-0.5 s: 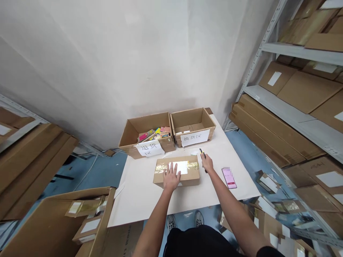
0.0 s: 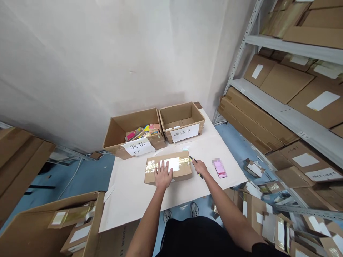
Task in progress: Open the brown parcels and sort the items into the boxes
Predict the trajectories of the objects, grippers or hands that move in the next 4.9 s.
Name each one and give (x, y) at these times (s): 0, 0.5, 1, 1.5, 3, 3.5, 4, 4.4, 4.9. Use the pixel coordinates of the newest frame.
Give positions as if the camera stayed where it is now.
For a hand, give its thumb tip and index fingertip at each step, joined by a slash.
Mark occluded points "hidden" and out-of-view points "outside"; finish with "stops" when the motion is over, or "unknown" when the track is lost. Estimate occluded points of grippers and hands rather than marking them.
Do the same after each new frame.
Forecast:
large brown taped parcel: (168, 167) (168, 167) (168, 167) (159, 169) (158, 170) (156, 174) (157, 173) (160, 173) (158, 172)
black and yellow utility knife: (196, 164) (196, 166) (201, 177) (204, 176) (197, 173) stops
right hand: (192, 160)/(194, 166) (192, 161)/(194, 166) (195, 168)/(197, 175) (202, 173)/(203, 174) (170, 160)/(178, 151) unknown

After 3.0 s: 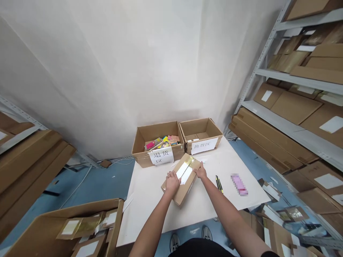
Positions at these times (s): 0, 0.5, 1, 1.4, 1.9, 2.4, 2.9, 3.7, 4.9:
large brown taped parcel: (182, 178) (182, 181) (183, 181) (185, 181) (182, 180) (183, 181) (184, 180) (180, 186) (171, 177)
left hand: (179, 178)/(174, 171) (179, 176)/(176, 176) (183, 183)/(176, 173) (177, 181)/(178, 173) (173, 178)/(175, 174) (175, 179)/(176, 175) (166, 177)/(164, 173) (170, 208)/(175, 193) (170, 204)/(169, 203)

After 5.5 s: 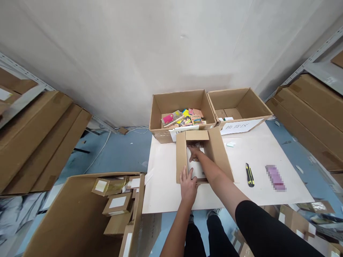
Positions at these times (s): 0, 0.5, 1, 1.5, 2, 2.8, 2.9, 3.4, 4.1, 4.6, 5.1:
large brown taped parcel: (201, 157) (198, 156) (183, 162) (159, 163) (156, 169) stops
white illustrated book: (196, 164) (198, 179) (210, 212) (206, 188) (203, 180) (206, 175) (209, 174) (247, 160) (247, 152) (239, 143) (227, 130)
thin white wrapping sheet: hidden hidden (218, 151) (199, 160) (196, 165) stops
left hand: (196, 183)/(196, 182) (196, 181)/(196, 180) (176, 186)/(176, 186) (157, 189)/(156, 189) (197, 196)/(202, 189) (199, 181)/(197, 177) (202, 180)/(200, 176) (228, 181)/(218, 160) (262, 179)/(238, 153) (237, 167)/(220, 145) (250, 157)/(228, 129)
right hand: (191, 162)/(187, 145) (197, 159)/(194, 157) (226, 160)/(226, 156) (204, 166)/(202, 154) (208, 191)/(208, 178) (211, 191)/(209, 178) (212, 187)/(213, 175) (263, 173)/(251, 156) (268, 174)/(261, 153) (293, 172)/(275, 152) (252, 154)/(254, 130)

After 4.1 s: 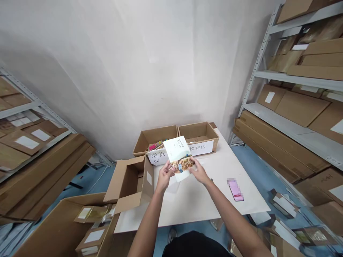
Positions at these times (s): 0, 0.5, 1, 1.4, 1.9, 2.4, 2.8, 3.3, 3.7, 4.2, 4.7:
large brown taped parcel: (133, 182) (133, 182) (133, 182) (133, 182) (133, 182) (133, 182) (133, 182) (133, 182) (133, 182) (143, 183) (157, 185)
white illustrated book: (180, 158) (178, 154) (176, 148) (172, 148) (167, 138) (169, 145) stops
thin white wrapping sheet: (173, 186) (173, 186) (173, 186) (173, 186) (173, 186) (173, 186) (173, 186) (178, 180) (168, 185) (133, 176) (147, 188)
left hand: (175, 168)/(172, 158) (162, 162)/(160, 154) (162, 154)/(161, 144) (153, 154)/(154, 144) (152, 139)/(147, 134) (160, 158)/(158, 151) (170, 195)/(168, 190) (178, 196)/(179, 188) (145, 188)/(146, 184) (136, 211)/(135, 206) (142, 213)/(144, 213)
right hand: (187, 169)/(188, 158) (186, 161)/(186, 154) (173, 156)/(177, 144) (172, 150)/(176, 145) (170, 137)/(174, 132) (172, 159)/(174, 153) (175, 188)/(174, 182) (176, 187)/(175, 188) (168, 181)/(170, 177) (134, 185)/(132, 183) (148, 208)/(149, 198)

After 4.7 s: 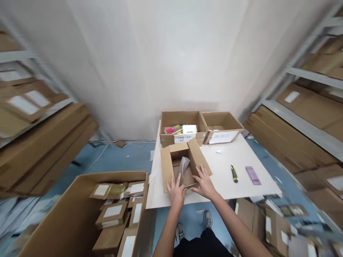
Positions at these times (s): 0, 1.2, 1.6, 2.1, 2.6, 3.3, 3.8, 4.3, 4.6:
large brown taped parcel: (183, 166) outside (320, 239) stops
thin white wrapping sheet: (184, 167) outside hidden hidden hidden hidden hidden hidden hidden
small brown taped parcel: (128, 244) (128, 244) (128, 244) (128, 244) (128, 244) (128, 244) (128, 244) (136, 247) (131, 250)
left hand: (185, 188)/(187, 189) outside outside (295, 183)/(303, 176) (186, 176)/(184, 164) (109, 227)/(98, 221) (111, 250)/(100, 251) (140, 256)/outside outside
right hand: (192, 185)/(191, 176) outside outside (317, 190)/(317, 182) (197, 165)/(195, 156) (116, 200)/(104, 196) (115, 214)/(105, 213) (143, 229)/(137, 219) (141, 232)/(134, 221)

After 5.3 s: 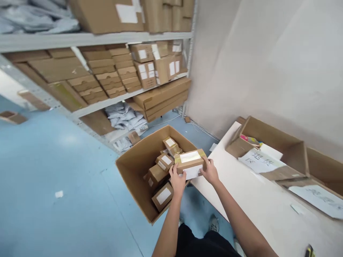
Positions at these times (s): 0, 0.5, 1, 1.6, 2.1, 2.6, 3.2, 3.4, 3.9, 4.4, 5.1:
black and yellow utility knife: (310, 251) (310, 251) (310, 251) (310, 251) (302, 244) (275, 201) (277, 226) (287, 245) (299, 252) (289, 244) (288, 221)
small brown taped parcel: (190, 163) (271, 192) (275, 203) (265, 193) (270, 205) (270, 204) (271, 205) (270, 206) (270, 210) (270, 208) (270, 204)
left hand: (183, 172)/(178, 164) (258, 188)/(253, 183) (263, 204)/(261, 196) (258, 194)/(257, 180) (260, 205)/(261, 189) (264, 208)/(263, 191) (264, 207)/(267, 193) (264, 208)/(267, 196) (269, 215)/(274, 210) (266, 214)/(272, 209) (264, 203)/(260, 195)
right hand: (202, 170)/(202, 158) (275, 208)/(281, 198) (281, 210)/(279, 201) (302, 237)/(305, 230) (294, 243)/(296, 244) (274, 205)/(274, 195) (279, 242)/(275, 228) (289, 255)/(286, 243) (295, 243)/(294, 248) (293, 239)/(284, 243) (276, 212)/(280, 220)

